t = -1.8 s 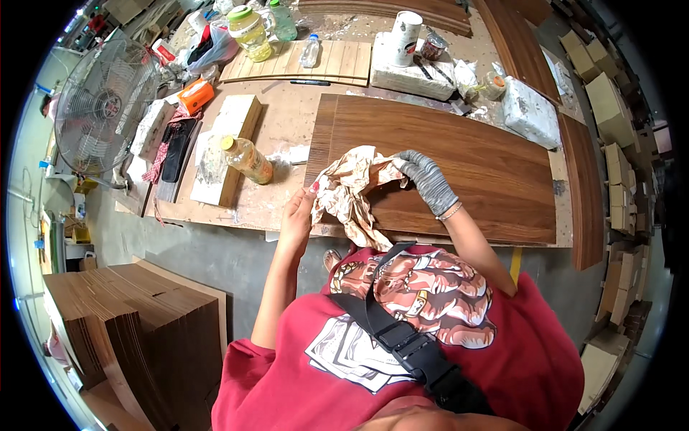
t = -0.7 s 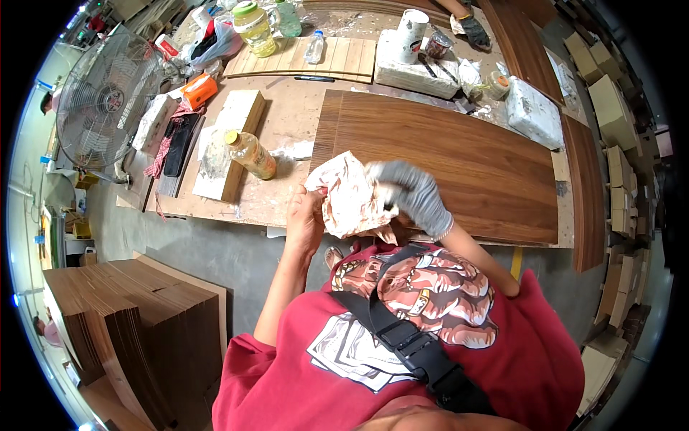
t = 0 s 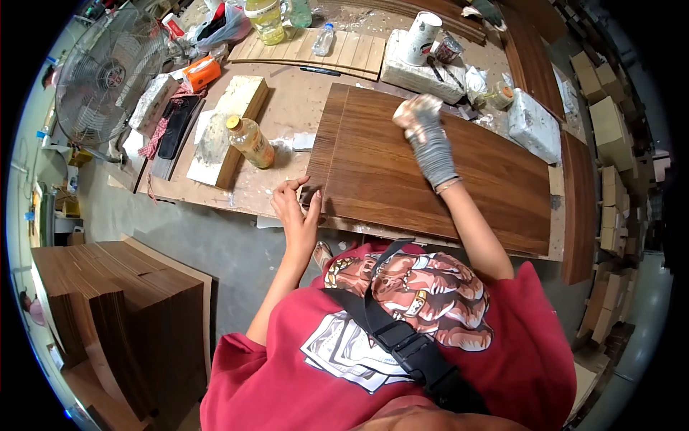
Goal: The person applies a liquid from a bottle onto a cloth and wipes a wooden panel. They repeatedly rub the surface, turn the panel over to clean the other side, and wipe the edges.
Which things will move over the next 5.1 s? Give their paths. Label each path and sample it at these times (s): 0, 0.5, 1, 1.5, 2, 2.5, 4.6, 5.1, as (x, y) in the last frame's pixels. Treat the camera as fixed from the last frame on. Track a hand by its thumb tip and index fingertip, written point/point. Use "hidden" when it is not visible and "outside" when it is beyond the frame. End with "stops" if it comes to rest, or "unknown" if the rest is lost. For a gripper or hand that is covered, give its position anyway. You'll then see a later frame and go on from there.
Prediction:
stained cream cloth: (410, 114) (371, 147) (374, 168) (369, 169) (374, 103) (353, 152) (443, 211) (534, 240)
yellow-capped bottle with orange label: (251, 142) (251, 142) (251, 142) (251, 142) (251, 142) (251, 142) (278, 120) (321, 145)
left hand: (318, 196)/(304, 180) (329, 202)/(315, 182) (331, 203)/(318, 185) (317, 216)/(303, 218) (329, 218)/(320, 229) (323, 212)/(308, 224) (287, 125)/(266, 104) (331, 159)/(309, 127)
right hand: (404, 135)/(404, 115) (351, 176)/(351, 147) (360, 193)/(351, 169) (352, 187)/(347, 170) (353, 108)/(348, 98) (329, 172)/(321, 155) (426, 207)/(432, 198) (531, 238)/(536, 235)

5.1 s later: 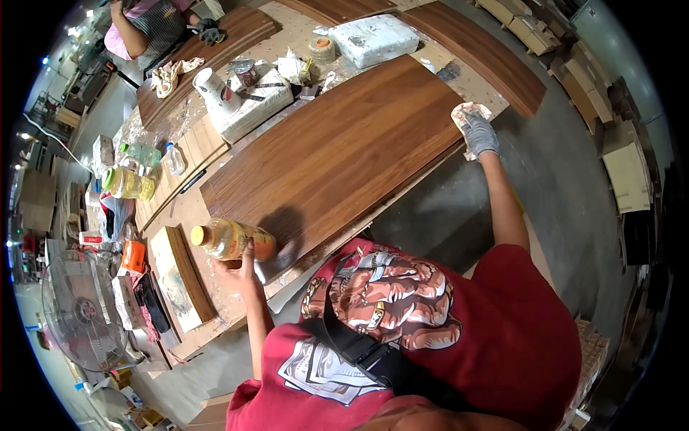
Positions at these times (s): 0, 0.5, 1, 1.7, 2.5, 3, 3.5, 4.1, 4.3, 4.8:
stained cream cloth: (469, 119) (329, 174) (291, 221) (292, 241) (292, 247) (283, 234) (248, 167) (271, 235) (290, 234) (289, 254)
yellow-capped bottle with orange label: (234, 240) (225, 264) (240, 303) (272, 290) (272, 295) (268, 278) (253, 310) (238, 331) (224, 331) (191, 293)
left hand: (248, 243)/(216, 236) (237, 267)/(208, 261) (253, 301)/(223, 301) (292, 294)/(253, 275) (285, 297)/(254, 278) (288, 288)/(256, 270) (277, 302)/(237, 305) (252, 320)/(224, 330) (235, 321)/(211, 334) (196, 286)/(176, 299)
right hand: (465, 119)/(467, 113) (317, 201)/(309, 183) (286, 239)/(273, 239) (281, 222)/(269, 239) (283, 227)/(275, 242) (276, 208)/(264, 228) (232, 162)/(218, 153) (273, 265)/(260, 261) (294, 255)/(278, 253) (294, 276)/(273, 273)

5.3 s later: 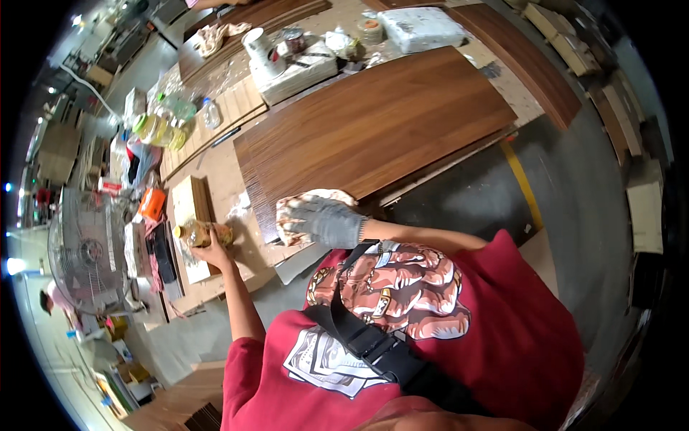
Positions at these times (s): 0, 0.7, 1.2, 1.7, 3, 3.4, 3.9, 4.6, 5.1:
stained cream cloth: (307, 212) (366, 176) (502, 125) (457, 91) (331, 172) (327, 173) (333, 163) (299, 159) (313, 145)
small white folded sandpaper: (243, 200) (243, 200) (243, 200) (235, 208) (285, 163) (305, 159) (345, 109) (478, 65) (469, 52)
dark wood-grain panel: (379, 135) (381, 134) (374, 131) (360, 140) (371, 133) (371, 133) (371, 133) (376, 139) (380, 136)
left hand: (210, 228)/(193, 238) (230, 243)/(222, 249) (233, 221)/(227, 218) (242, 214)/(229, 213) (290, 174)/(283, 167) (319, 171)/(295, 160) (326, 175)/(299, 159) (292, 168)/(266, 156) (305, 151)/(278, 141)
right hand: (310, 233)/(289, 224) (355, 179)/(355, 176) (498, 117)/(501, 110) (470, 86)/(461, 68) (329, 172)/(322, 139) (330, 178)/(322, 159) (362, 103)/(349, 111) (485, 65)/(483, 64) (477, 53)/(465, 48)

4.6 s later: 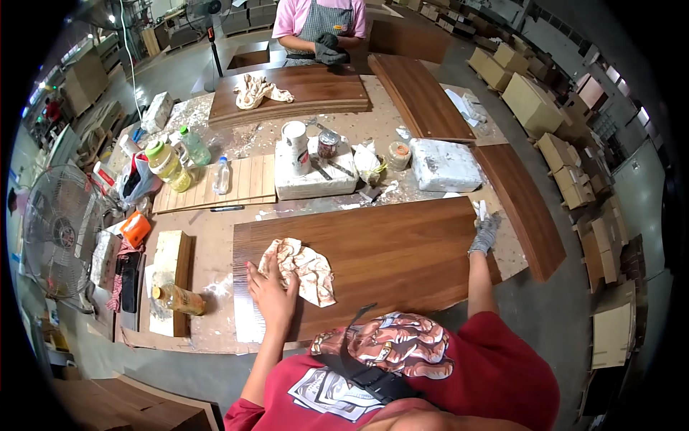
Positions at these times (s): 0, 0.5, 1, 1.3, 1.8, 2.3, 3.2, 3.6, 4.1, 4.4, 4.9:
stained cream cloth: (300, 268) (318, 260) (329, 266) (330, 265) (330, 265) (330, 264) (328, 268) (328, 270) (325, 272) stops
small white folded sandpaper: (481, 211) (478, 197) (310, 196) (267, 209) (264, 214) (283, 211) (347, 199) (393, 195) (404, 195) (447, 192) (473, 196)
dark wood-grain panel: (371, 264) (375, 262) (364, 258) (360, 254) (359, 253) (363, 255) (372, 262) (374, 261) (378, 254) (380, 255) (389, 251)
left hand: (292, 276)/(271, 255) (310, 265)/(287, 246) (327, 274)/(323, 254) (329, 274)/(323, 254) (328, 274)/(322, 255) (327, 274)/(322, 255) (324, 276)/(322, 256) (323, 275)/(320, 257) (319, 276)/(318, 256) stops
right hand: (487, 214)/(486, 212) (485, 202)/(476, 194) (321, 194)/(318, 191) (275, 206)/(276, 200) (268, 212)/(273, 204) (284, 212)/(291, 206) (345, 201)/(351, 197) (392, 198)/(396, 196) (397, 200)/(405, 197) (446, 190)/(454, 186) (473, 186)/(483, 173)

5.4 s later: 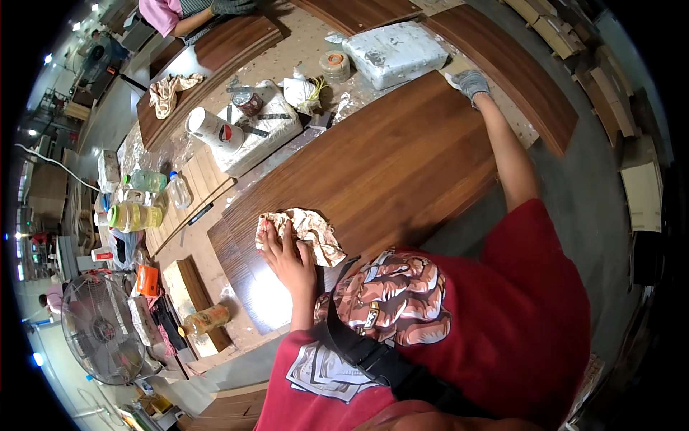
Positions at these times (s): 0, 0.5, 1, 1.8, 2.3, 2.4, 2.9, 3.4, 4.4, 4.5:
stained cream cloth: (306, 235) (301, 238) (300, 232) (286, 244) (252, 239) (241, 227) (366, 115) (413, 90) (240, 208) (239, 221)
small white folded sandpaper: (450, 79) (495, 137) (509, 140) (247, 285) (222, 290) (228, 294) (231, 297) (229, 299) stops
dark wood-grain panel: (364, 183) (363, 189) (365, 189) (333, 209) (333, 209) (333, 209) (333, 209) (343, 207) (338, 201) (334, 204)
left hand: (298, 243)/(289, 222) (294, 247)/(283, 228) (294, 240)/(284, 220) (266, 281)/(243, 277) (224, 293)/(227, 291) (232, 294)/(229, 294) (241, 296)/(226, 298) (240, 298)/(226, 296) (297, 316)/(258, 308) (296, 317)/(257, 309)
right hand: (450, 77)/(458, 71) (494, 136)/(496, 136) (513, 142)/(513, 137) (285, 259)/(265, 240) (257, 254)/(238, 239) (238, 243)/(227, 228) (357, 114)/(350, 97) (395, 85)/(394, 74) (231, 228)/(217, 219) (234, 239)/(218, 231)

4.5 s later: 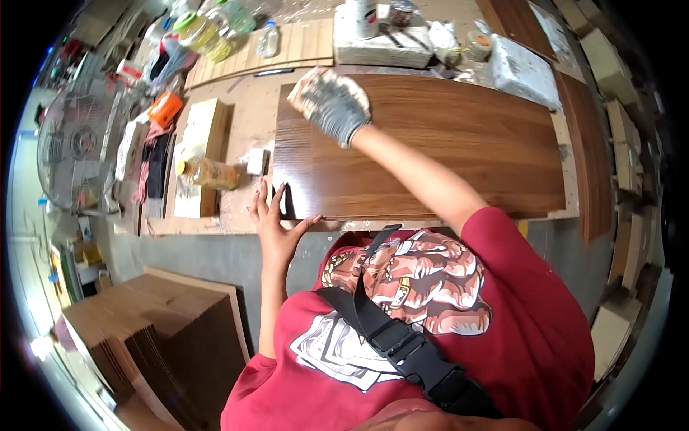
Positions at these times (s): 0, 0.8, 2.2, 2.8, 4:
stained cream cloth: (327, 95) (493, 126) (514, 215) (483, 157) (510, 133)
dark wood-grain panel: (422, 147) (431, 137) (390, 126) (397, 128) (398, 122)
left hand: (316, 218)/(285, 183) (356, 141)/(344, 113) (308, 116)/(294, 95) (327, 116)/(315, 95) (270, 78)/(250, 77)
right hand: (309, 106)/(298, 88) (487, 112)/(487, 107) (521, 216)/(529, 204) (474, 155)/(473, 142) (513, 115)/(517, 118)

